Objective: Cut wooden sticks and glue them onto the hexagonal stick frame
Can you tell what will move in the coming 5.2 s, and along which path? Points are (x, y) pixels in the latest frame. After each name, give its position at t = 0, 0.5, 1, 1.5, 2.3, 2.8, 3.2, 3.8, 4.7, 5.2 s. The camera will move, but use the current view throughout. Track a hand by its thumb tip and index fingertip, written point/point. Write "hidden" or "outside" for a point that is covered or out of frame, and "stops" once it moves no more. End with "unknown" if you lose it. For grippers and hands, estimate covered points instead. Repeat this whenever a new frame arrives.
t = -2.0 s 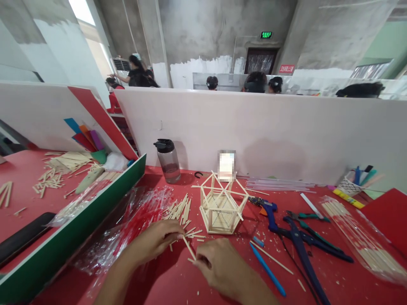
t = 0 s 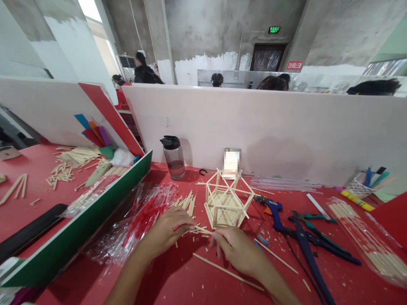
short wooden stick: (203, 230) (205, 233) (204, 235) (202, 227) (202, 237) (202, 243) (196, 232) (205, 239) (229, 267) (236, 259)
left hand: (194, 226)/(196, 229) (195, 225)/(197, 232) (195, 224)/(195, 230) (191, 220)/(191, 227) (194, 226)/(194, 232) (191, 224)/(192, 233) (186, 217)/(180, 229) (198, 223)/(193, 235) (228, 184)/(231, 182) (234, 194)/(234, 186)
right hand: (214, 234)/(212, 251) (217, 242)/(212, 257) (214, 242)/(212, 256) (213, 237)/(210, 247) (213, 251)/(209, 260) (217, 259)/(216, 265) (220, 244)/(231, 255) (213, 253)/(212, 257) (243, 273)/(238, 274) (252, 265)/(245, 264)

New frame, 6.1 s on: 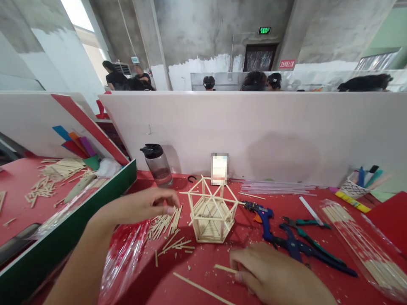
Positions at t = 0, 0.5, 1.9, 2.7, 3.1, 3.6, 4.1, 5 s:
short wooden stick: (227, 269) (226, 270) (231, 265) (165, 265) (168, 262) (172, 259) (176, 255) (190, 193)
right hand: (239, 276)/(238, 278) (237, 276)/(238, 280) (243, 271)/(244, 278) (165, 281)/(161, 277) (149, 245)/(148, 248) (164, 266)/(160, 265) (174, 265)/(170, 233) (195, 198)/(199, 191)

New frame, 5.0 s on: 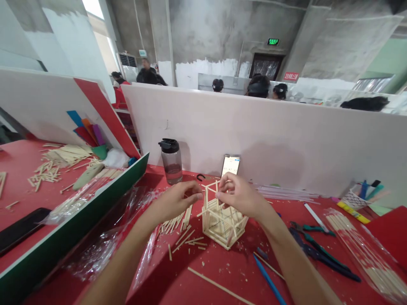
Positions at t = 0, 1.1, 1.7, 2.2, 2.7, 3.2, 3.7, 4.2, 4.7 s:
short wooden stick: (212, 191) (207, 199) stops
left hand: (203, 195)/(200, 200) (214, 190)/(203, 192) (215, 192)/(205, 191) (214, 191)/(204, 190) (214, 190)/(205, 190) (214, 194)/(205, 190) stops
right hand: (217, 196)/(221, 190) (211, 201)/(212, 196) (212, 200)/(214, 197) (216, 195)/(206, 194) (219, 200)/(205, 200) (221, 199)/(205, 196) (220, 198)/(206, 197) (221, 199)/(204, 195) (221, 200)/(205, 193)

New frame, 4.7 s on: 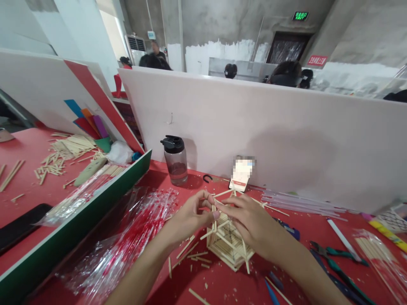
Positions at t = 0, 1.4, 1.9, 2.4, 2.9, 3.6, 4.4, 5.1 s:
blue marker pen: (272, 295) hidden (269, 244) (241, 213) (239, 212) (240, 212) (244, 211) (232, 241)

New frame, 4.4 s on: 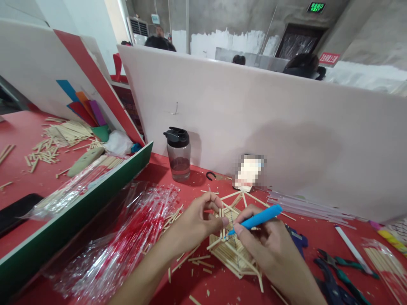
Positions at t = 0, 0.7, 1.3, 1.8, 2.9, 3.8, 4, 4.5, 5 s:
short wooden stick: (223, 224) (223, 217) (227, 272) outside outside outside outside (246, 279) (250, 288)
blue marker pen: (257, 219) (241, 258) outside outside outside outside outside outside outside
large dark blue cutters: (337, 290) (337, 290) (337, 290) (337, 290) (337, 290) (337, 290) (337, 290) (337, 290) (331, 297)
left hand: (230, 219)/(220, 211) (235, 223)/(219, 212) (237, 276)/(246, 278) outside outside outside outside (244, 284)/(244, 283) (258, 304)/(250, 289)
right hand: (233, 223)/(232, 230) (226, 235)/(226, 229) (276, 298)/(260, 290) outside/(301, 300) outside outside outside outside/(272, 282) (321, 303)/(332, 281)

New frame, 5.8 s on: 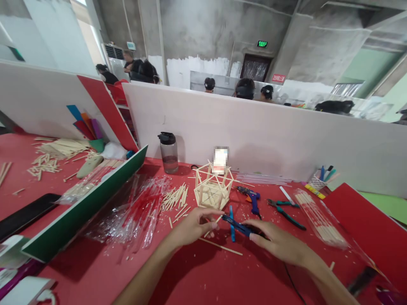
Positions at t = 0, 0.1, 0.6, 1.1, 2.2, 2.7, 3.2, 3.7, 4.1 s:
short wooden stick: (217, 221) (215, 221) (210, 225) (209, 225) (205, 225) (190, 222) (181, 216) hidden hidden
large dark blue cutters: (244, 228) (238, 229) (231, 225) (228, 225) (223, 225) (207, 224) (198, 217) (214, 225) (270, 222)
left hand: (220, 225)/(225, 215) (218, 224)/(225, 217) (212, 228)/(220, 217) (211, 228)/(218, 222) (205, 226)/(212, 223) (191, 227)/(198, 221) (180, 221)/(186, 212) (172, 208)/(177, 208) (184, 207)/(183, 212)
right hand: (251, 236)/(241, 225) (244, 235)/(235, 225) (236, 230)/(230, 230) (233, 230)/(228, 231) (229, 227)/(225, 230) (212, 225)/(216, 236) (203, 218)/(208, 226) (217, 237)/(220, 225) (273, 228)/(279, 221)

